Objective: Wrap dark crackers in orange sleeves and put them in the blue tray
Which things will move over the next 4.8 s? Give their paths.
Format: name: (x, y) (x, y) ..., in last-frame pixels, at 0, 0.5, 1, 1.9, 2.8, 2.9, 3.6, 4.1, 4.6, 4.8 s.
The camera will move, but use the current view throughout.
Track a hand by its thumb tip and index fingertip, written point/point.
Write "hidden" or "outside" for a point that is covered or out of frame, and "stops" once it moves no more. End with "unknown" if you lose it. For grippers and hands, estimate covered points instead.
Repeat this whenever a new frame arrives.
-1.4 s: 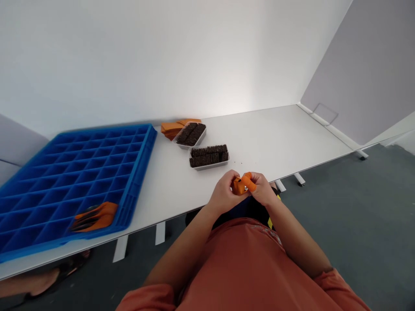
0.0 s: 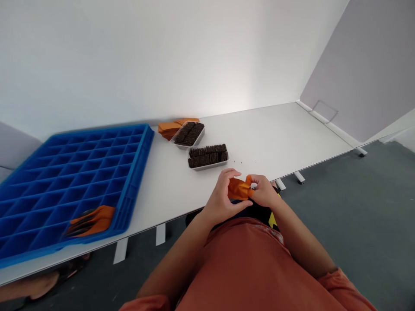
orange sleeve: (238, 189) (243, 193) (254, 188) (229, 185) (201, 188) stops
left hand: (250, 201)/(240, 174) (250, 202)/(244, 175) (255, 200)/(257, 181) (228, 189)/(233, 182) (209, 188)/(205, 183) (209, 188)/(205, 182) stops
right hand: (246, 191)/(248, 190) (247, 197)/(248, 195) (249, 191)/(250, 188) (240, 181)/(240, 181) (225, 159)/(226, 153) (225, 160)/(226, 154) (224, 162)/(224, 159) (220, 167)/(219, 158) (219, 166)/(221, 161) (221, 162)/(223, 160)

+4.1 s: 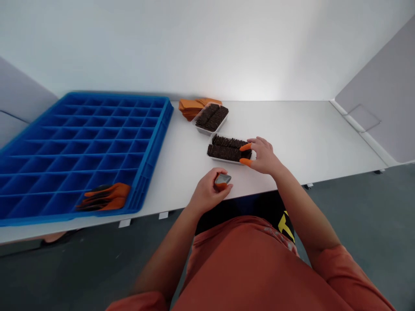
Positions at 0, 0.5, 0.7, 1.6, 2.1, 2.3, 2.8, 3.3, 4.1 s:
orange sleeve: (222, 181) (222, 181) (223, 181) (219, 179) (218, 179) (218, 178) (217, 180) (224, 188) (100, 192)
dark cracker: hidden hidden (246, 153) (223, 175) (222, 174) (222, 173) (221, 179) hidden hidden
left hand: (230, 185)/(226, 175) (230, 185)/(226, 175) (230, 185)/(227, 175) (229, 182)/(221, 170) (229, 183)/(219, 169) (229, 183)/(219, 169) (234, 187)/(218, 173) (225, 190)/(224, 190) (98, 198)/(106, 193)
right hand: (241, 160)/(241, 151) (240, 159)/(243, 154) (245, 156)/(246, 154) (229, 179)/(233, 179) (228, 179)/(226, 179) (229, 183)/(222, 176) (225, 188)/(225, 178) (227, 190)/(226, 187) (241, 183)/(239, 179)

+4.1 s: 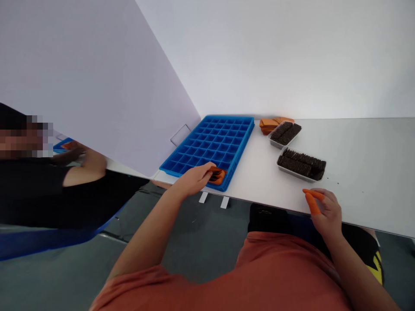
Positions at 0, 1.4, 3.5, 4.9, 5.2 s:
orange sleeve: hidden hidden (264, 91) (345, 169) (318, 168)
left hand: (214, 173)/(216, 172) (226, 183)/(222, 168) (269, 98)/(263, 92) (350, 195)/(366, 168) (321, 177)/(325, 169)
right hand: (307, 196)/(304, 192) (299, 200)/(296, 196) (296, 199)/(295, 194) (330, 177)/(350, 183) (317, 175)/(324, 177)

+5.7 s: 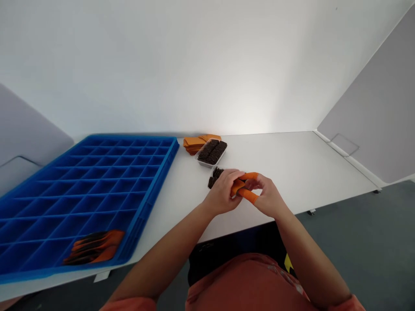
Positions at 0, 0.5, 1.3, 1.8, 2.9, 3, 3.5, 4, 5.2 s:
orange sleeve: (237, 186) (245, 192) (250, 205) (245, 198) (230, 184) (229, 184) (224, 179) (229, 184) (236, 180)
left hand: (241, 191)/(244, 174) (247, 195)/(247, 175) (251, 206)/(255, 188) (249, 200)/(247, 195) (239, 178)/(234, 179) (237, 177)/(233, 178) (235, 174)/(228, 176) (233, 179)/(233, 180) (239, 187)/(240, 173)
right hand: (241, 191)/(241, 181) (251, 198)/(246, 187) (256, 213)/(246, 203) (248, 203)/(250, 202) (252, 188)/(247, 179) (250, 187)/(247, 177) (254, 190)/(246, 190) (255, 186)/(254, 187) (256, 179)/(253, 182)

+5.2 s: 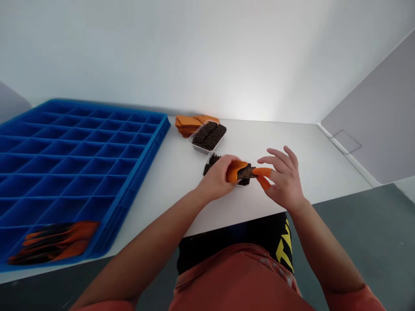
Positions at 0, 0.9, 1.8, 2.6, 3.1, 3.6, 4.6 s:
orange sleeve: (235, 171) (236, 173) (236, 173) (249, 190) (223, 236) (169, 236) (38, 235)
left hand: (238, 179)/(240, 163) (232, 179)/(239, 162) (237, 178)/(242, 164) (253, 189)/(259, 188) (215, 233)/(210, 234) unknown
right hand: (259, 172)/(256, 175) (264, 172)/(256, 174) (246, 187)/(243, 176) (255, 202)/(262, 184) (232, 241)/(234, 229) (243, 217)/(240, 211) (245, 212)/(241, 202)

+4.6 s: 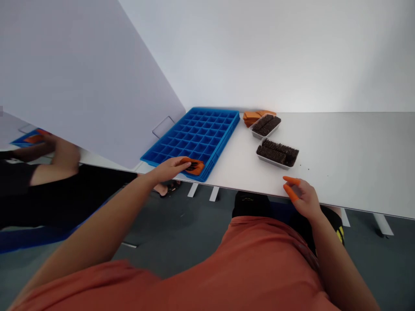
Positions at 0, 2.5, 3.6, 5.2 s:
orange sleeve: hidden (251, 116) (251, 117) (327, 104)
left hand: (193, 162)/(195, 163) (251, 123)/(246, 106) (244, 116)/(242, 111) (328, 102)/(324, 104)
right hand: (285, 186)/(283, 180) (279, 189)/(276, 184) (292, 186)/(285, 182) (295, 184)/(288, 182)

